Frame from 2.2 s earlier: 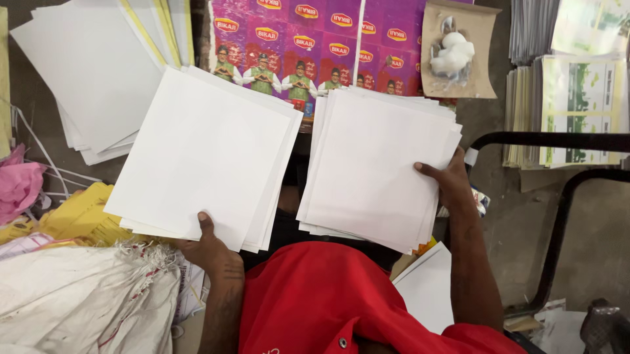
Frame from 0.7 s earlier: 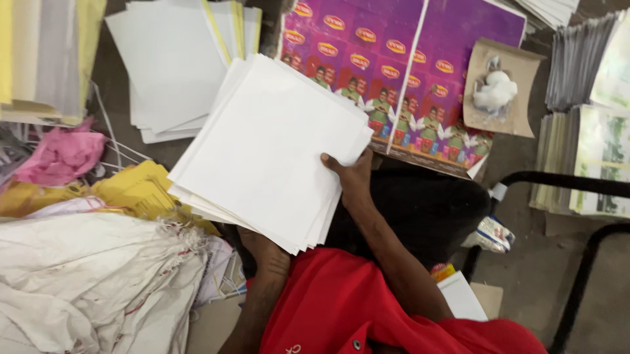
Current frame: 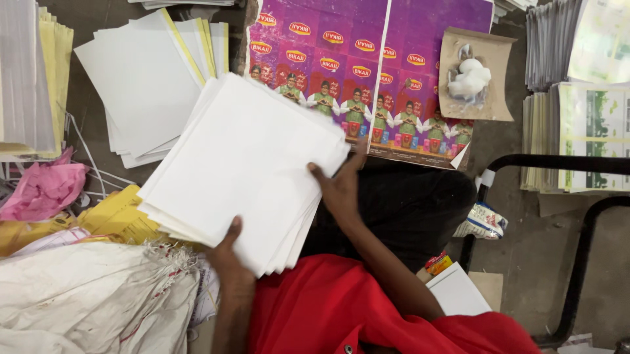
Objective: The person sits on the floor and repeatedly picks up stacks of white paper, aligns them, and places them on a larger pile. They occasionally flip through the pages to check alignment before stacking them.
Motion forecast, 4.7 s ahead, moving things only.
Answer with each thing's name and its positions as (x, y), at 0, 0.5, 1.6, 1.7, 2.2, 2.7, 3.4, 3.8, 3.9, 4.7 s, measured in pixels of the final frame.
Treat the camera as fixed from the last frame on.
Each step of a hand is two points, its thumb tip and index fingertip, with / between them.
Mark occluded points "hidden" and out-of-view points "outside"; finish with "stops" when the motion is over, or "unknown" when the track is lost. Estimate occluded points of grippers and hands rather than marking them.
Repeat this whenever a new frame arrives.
stack of white paper sheets: (246, 172) (242, 213) (338, 212) (344, 147) (377, 71) (360, 45) (359, 78) (367, 110) (370, 124) (337, 171)
left hand: (242, 222)/(205, 223) (212, 248)/(190, 231) (265, 169)/(244, 137) (280, 172)/(258, 139) (310, 109)/(292, 75) (315, 52)/(293, 30) (310, 90)/(294, 61) (315, 108)/(288, 90) (318, 117)/(293, 102) (296, 185)/(301, 178)
right hand: (313, 165)/(365, 139) (297, 195)/(323, 145) (433, 193)/(474, 162) (413, 179)/(465, 144) (429, 116)/(467, 77) (414, 83)/(433, 56) (411, 107)/(458, 58) (430, 104)/(496, 28) (419, 104)/(493, 18) (345, 126)/(360, 55)

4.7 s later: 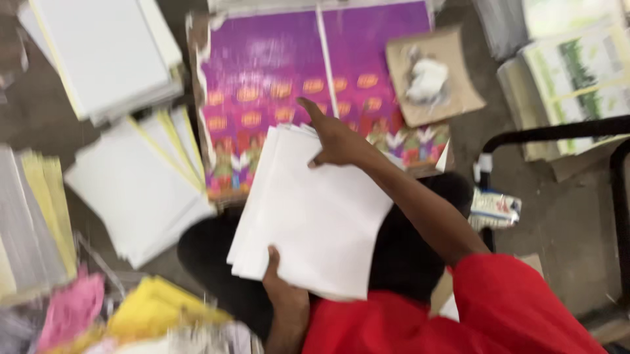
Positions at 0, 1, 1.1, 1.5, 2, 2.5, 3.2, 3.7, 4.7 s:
stack of white paper sheets: (310, 211) (296, 175) (290, 154) (301, 138) (310, 154) (301, 121) (318, 122) (313, 80) (308, 114)
left hand: (274, 238)/(282, 225) (253, 187)/(237, 181) (248, 188)/(220, 176) (243, 183)/(206, 162) (244, 186)/(215, 163) (252, 166)/(231, 127) (265, 181)/(225, 135) (249, 142)/(235, 121) (257, 161)/(216, 109)
right hand: (305, 166)/(297, 97) (328, 148)/(341, 95) (341, 143)/(360, 83) (373, 143)/(407, 81) (389, 147)/(412, 80) (375, 141)/(402, 70) (390, 148)/(418, 62) (394, 114)/(402, 83) (381, 132)/(413, 58)

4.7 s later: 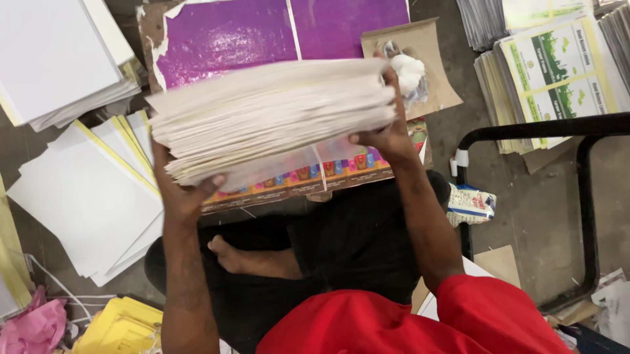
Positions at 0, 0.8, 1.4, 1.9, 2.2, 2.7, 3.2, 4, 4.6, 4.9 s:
stack of white paper sheets: (276, 123) (284, 128) (284, 105) (287, 103) (290, 113) (301, 99) (300, 93) (309, 113) (300, 109) (305, 106)
left hand: (223, 175)/(175, 121) (237, 196)/(176, 138) (231, 167)/(201, 123) (221, 155)/(205, 122) (232, 173)/(192, 122) (242, 157)/(201, 121) (240, 135)/(216, 108) (253, 164)/(207, 124) (252, 156)/(211, 114) (250, 158)/(210, 117)
right hand: (352, 138)/(381, 61) (366, 158)/(393, 66) (356, 127)/(371, 88) (357, 116)/(367, 80) (369, 138)/(397, 61) (363, 130)/(406, 55) (368, 101)/(392, 56) (238, 177)/(221, 85) (243, 225)/(214, 92) (208, 177)/(162, 118)

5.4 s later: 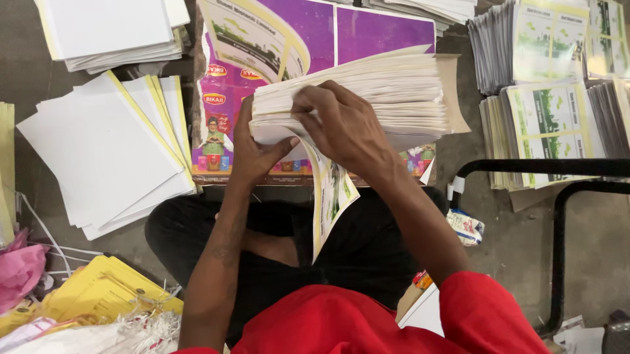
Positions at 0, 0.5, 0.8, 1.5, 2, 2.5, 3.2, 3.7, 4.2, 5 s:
left hand: (298, 139)/(275, 95) (294, 144)/(271, 94) (295, 145)/(267, 90) (303, 143)/(274, 93) (297, 140)/(274, 95) (296, 142)/(276, 96) (293, 145)/(270, 94) (295, 146)/(268, 94) (294, 139)/(274, 103) (293, 147)/(274, 111)
right hand: (304, 114)/(305, 93) (290, 116)/(291, 98) (281, 179)/(285, 98) (308, 155)/(319, 75) (296, 113)/(289, 80) (287, 116)/(306, 93) (288, 97)/(298, 82) (286, 185)/(314, 99) (278, 201)/(291, 112) (330, 154)/(288, 78)

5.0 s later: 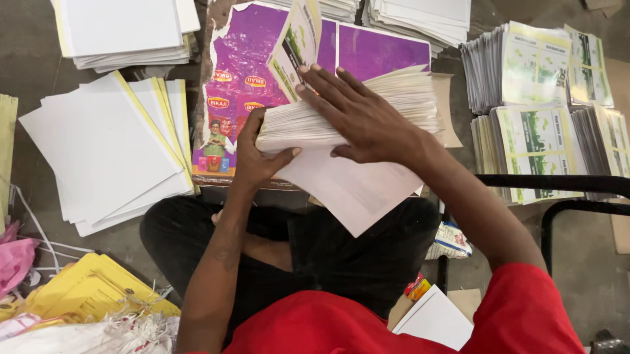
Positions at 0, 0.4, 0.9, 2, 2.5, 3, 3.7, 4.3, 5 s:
stack of white paper sheets: (345, 120) (345, 120) (344, 111) (328, 100) (337, 80) (331, 100) (329, 128) (336, 124) (332, 120)
single white paper sheet: hidden hidden hidden hidden hidden hidden (332, 174) (342, 173) (356, 171)
left hand: (299, 150)/(282, 114) (298, 146)/(284, 117) (297, 137)/(264, 81) (286, 97)/(245, 73) (287, 116)/(259, 86) (285, 122)/(257, 90) (281, 159)/(259, 118) (289, 162)/(275, 132) (291, 163)/(275, 133)
right hand: (333, 159)/(300, 84) (393, 149)/(371, 70) (408, 124)/(429, 64) (372, 134)/(391, 95) (391, 122)/(397, 102) (386, 131)/(392, 101) (382, 158)/(392, 126) (383, 155)/(401, 119) (421, 131)/(422, 137)

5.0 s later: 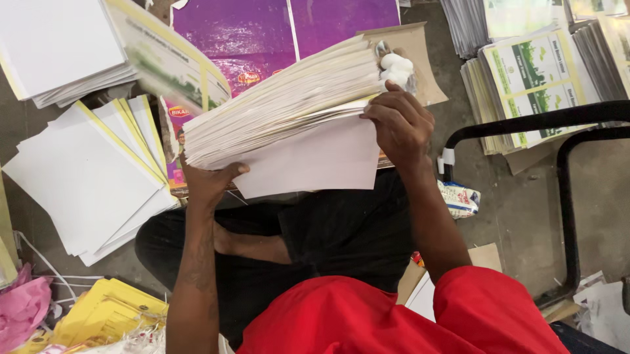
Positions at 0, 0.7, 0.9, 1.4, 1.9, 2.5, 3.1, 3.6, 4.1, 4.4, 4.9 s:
stack of white paper sheets: (283, 108) (288, 113) (291, 111) (292, 119) (268, 127) (283, 124) (289, 115) (288, 119) (297, 136) (295, 127) (297, 117)
single white paper sheet: (310, 160) (432, 255) (434, 276) (416, 288) stops
left hand: (250, 164)/(227, 136) (246, 163)/(227, 138) (245, 161)/(227, 138) (250, 166)/(227, 136) (246, 167)/(222, 138) (245, 167)/(216, 134) (244, 163)/(202, 129) (240, 164)/(208, 135) (250, 212)/(203, 142) (267, 169)/(245, 103) (266, 157)/(250, 123)
right hand: (370, 103)/(370, 110) (526, 236)/(517, 232) (474, 277)/(476, 275) (336, 230)/(355, 159) (300, 171)/(257, 69) (356, 130)/(366, 32) (355, 127)/(358, 91) (341, 137)/(339, 107) (347, 136)/(348, 114) (346, 140)/(350, 110) (334, 137)/(342, 106)

